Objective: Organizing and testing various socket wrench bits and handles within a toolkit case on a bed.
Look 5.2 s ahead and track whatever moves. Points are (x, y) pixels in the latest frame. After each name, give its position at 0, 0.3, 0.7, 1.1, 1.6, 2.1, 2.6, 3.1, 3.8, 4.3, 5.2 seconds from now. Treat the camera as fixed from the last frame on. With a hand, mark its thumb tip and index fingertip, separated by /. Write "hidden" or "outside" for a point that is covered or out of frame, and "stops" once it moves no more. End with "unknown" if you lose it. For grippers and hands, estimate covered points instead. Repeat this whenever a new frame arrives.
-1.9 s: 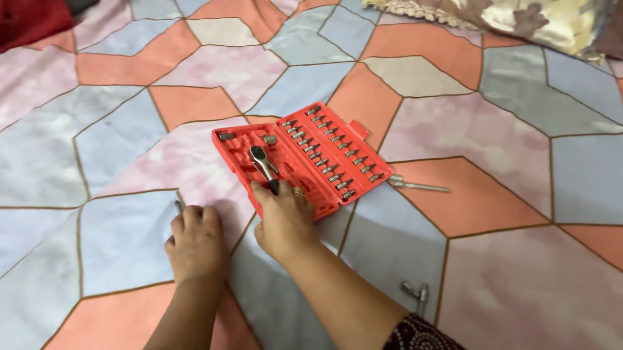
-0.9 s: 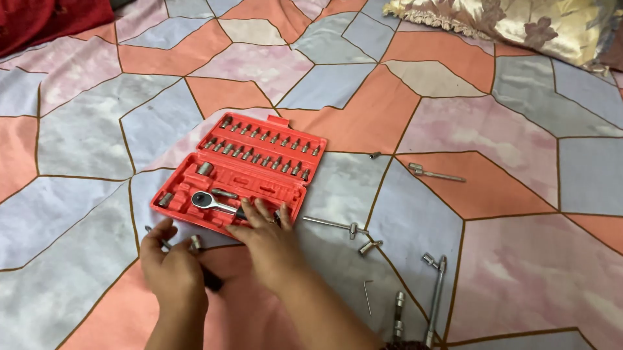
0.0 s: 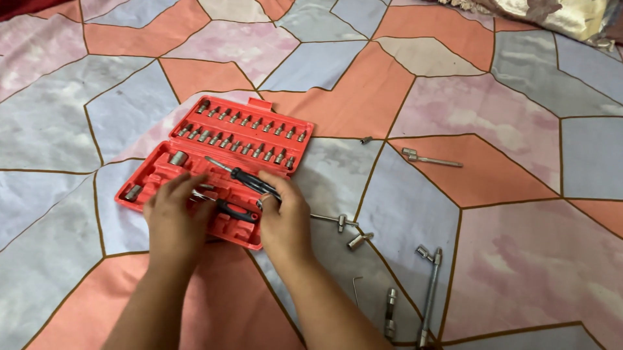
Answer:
black-handled socket screwdriver: (245, 178) (241, 183) (235, 183) (237, 181) (233, 189) (243, 177) (230, 184) (232, 182) (223, 189) (220, 186) (223, 183)
left hand: (202, 200)/(192, 175) (210, 203)/(211, 186) (198, 198)/(191, 177) (198, 199)/(191, 182) (199, 182)/(191, 180) (183, 177)/(192, 177) (190, 185)/(193, 191) (197, 203)/(200, 187) (199, 185)/(192, 171) (186, 178)/(180, 169) (201, 177)/(193, 169)
right hand: (266, 194)/(261, 173) (260, 197)/(255, 177) (253, 200)/(251, 181) (256, 197)/(256, 179) (252, 200)/(254, 188) (257, 192)/(263, 180) (246, 199)/(249, 188) (249, 199)/(253, 188) (242, 203)/(242, 191) (246, 200)/(249, 183) (257, 189)/(256, 181)

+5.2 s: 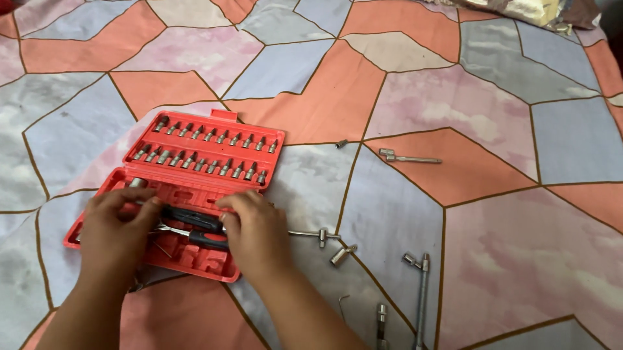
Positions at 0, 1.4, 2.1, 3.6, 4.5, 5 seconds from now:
black-handled socket screwdriver: (182, 215) (206, 222) stops
long steel extension bar: (422, 301) (422, 301) (419, 311) (209, 211) (222, 201) (223, 206)
small steel socket: (412, 261) hidden (356, 216) hidden hidden hidden
left hand: (160, 206)/(150, 198) (394, 260)/(384, 261) (323, 196)/(346, 196) (206, 232)/(199, 233) (197, 202)/(190, 194) (188, 199)/(185, 196)
right hand: (224, 215)/(221, 207) (400, 212)/(395, 202) (394, 261)/(400, 233) (264, 187)/(255, 183) (259, 206)/(251, 194) (260, 207)/(250, 201)

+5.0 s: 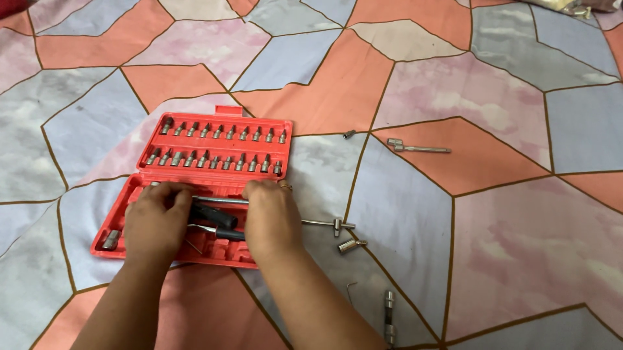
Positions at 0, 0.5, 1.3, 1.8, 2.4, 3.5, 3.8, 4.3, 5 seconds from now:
long steel extension bar: (219, 200) (216, 185) (211, 181) (229, 184) (221, 198) (216, 205) (216, 204) (215, 203) (211, 210)
left hand: (186, 193)/(184, 190) (190, 193)/(191, 188) (165, 193)/(175, 180) (191, 205)/(194, 191) (172, 200)/(169, 189) (172, 199)/(175, 196) (171, 199)/(173, 195) (187, 205)/(187, 199) (283, 246)/(286, 229)
right hand: (258, 201)/(247, 195) (240, 174)/(243, 164) (258, 173)/(253, 165) (212, 191)/(202, 181) (248, 207)/(230, 196) (252, 204)/(239, 201) (250, 203)/(239, 201) (253, 201)/(243, 199) (304, 220)/(290, 213)

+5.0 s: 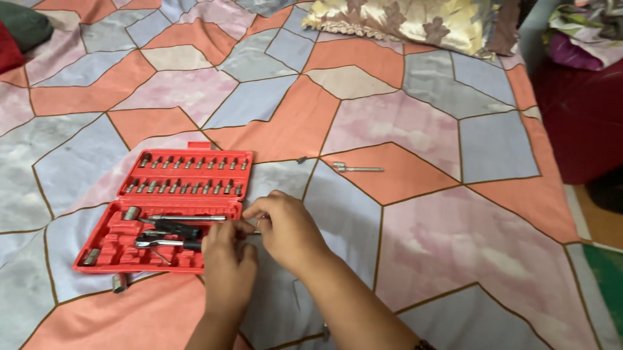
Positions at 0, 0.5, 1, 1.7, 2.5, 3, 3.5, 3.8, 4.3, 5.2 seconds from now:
red plastic toolkit case: (170, 209) (170, 209) (170, 209) (170, 209) (161, 209) (166, 206) (162, 205) (164, 207) (162, 216) (157, 213)
steel socket with dark screwdriver bit: (325, 319) (325, 319) (325, 319) (325, 319) (312, 339) hidden hidden hidden hidden (242, 201)
left hand: (246, 247)/(248, 232) (291, 251)/(281, 255) (318, 290)/(299, 284) (237, 247)/(249, 251) (207, 258)/(182, 255) (196, 267)/(158, 259) (171, 274)/(150, 264) (177, 270)/(160, 266) (147, 267)/(154, 274) (221, 197)/(213, 193)
right hand: (261, 221)/(249, 216) (298, 231)/(284, 226) (309, 255)/(292, 252) (293, 274)/(285, 268) (304, 333)/(297, 268) (258, 267)/(259, 261) (186, 256)/(198, 252) (194, 247)/(204, 241) (197, 245)/(192, 238) (240, 207)/(244, 198)

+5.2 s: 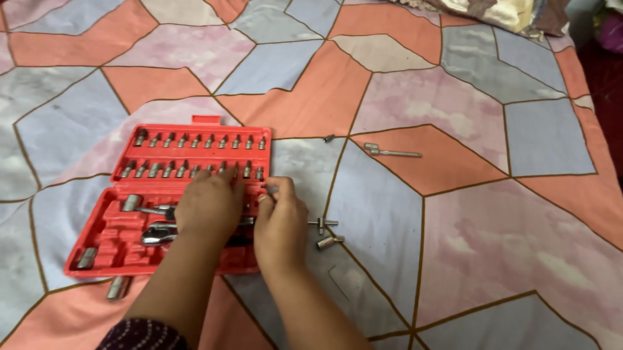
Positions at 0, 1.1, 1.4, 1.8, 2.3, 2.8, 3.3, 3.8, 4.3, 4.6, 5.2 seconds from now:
red plastic toolkit case: (175, 196) (139, 240) (133, 240) stops
steel socket with dark screwdriver bit: (272, 189) (242, 227) (224, 229) (228, 232) (227, 233) (222, 240) (211, 252) (208, 261) (207, 257) (207, 255) (217, 264)
left hand: (242, 181)/(232, 175) (207, 235)/(207, 237) (206, 223)/(200, 229) (226, 260)/(229, 249) (224, 268)/(223, 253) (223, 267)/(210, 255) (210, 253)/(204, 262) (188, 231)/(189, 243) (189, 231)/(189, 244) (191, 230)/(190, 247) (183, 228)/(189, 242)
right hand: (266, 195)/(270, 184) (254, 212)/(254, 200) (233, 217)/(235, 210) (239, 217)/(240, 212) (236, 217)/(245, 218) (229, 221)/(240, 222) (219, 232)/(231, 232) (219, 239)/(230, 241) (213, 251)/(225, 236) (221, 256)/(225, 244) (218, 239)/(238, 238)

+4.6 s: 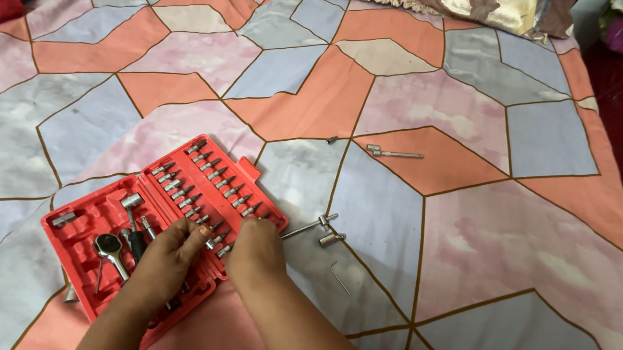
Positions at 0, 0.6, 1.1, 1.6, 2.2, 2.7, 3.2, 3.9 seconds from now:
short steel socket: hidden (208, 238) (213, 227) (197, 244) (167, 272) (136, 301) hidden hidden
steel socket with dark screwdriver bit: (225, 251) (236, 260) stops
large steel socket: (71, 294) (71, 294) (71, 294) hidden hidden (84, 293) (90, 292) (92, 292)
left hand: (206, 229)/(205, 245) (199, 226)/(204, 240) (189, 217)/(205, 237) (123, 241)/(126, 233) (62, 264)/(66, 259) (64, 292)/(70, 282) (71, 294)/(85, 291) (73, 295)/(92, 299)
right hand: (235, 254)/(239, 242) (233, 237)/(252, 236) (204, 232)/(196, 225) (199, 247)/(194, 238) (160, 271)/(163, 262) (139, 303)/(140, 294) (140, 313)/(148, 304) (131, 321)/(134, 315)

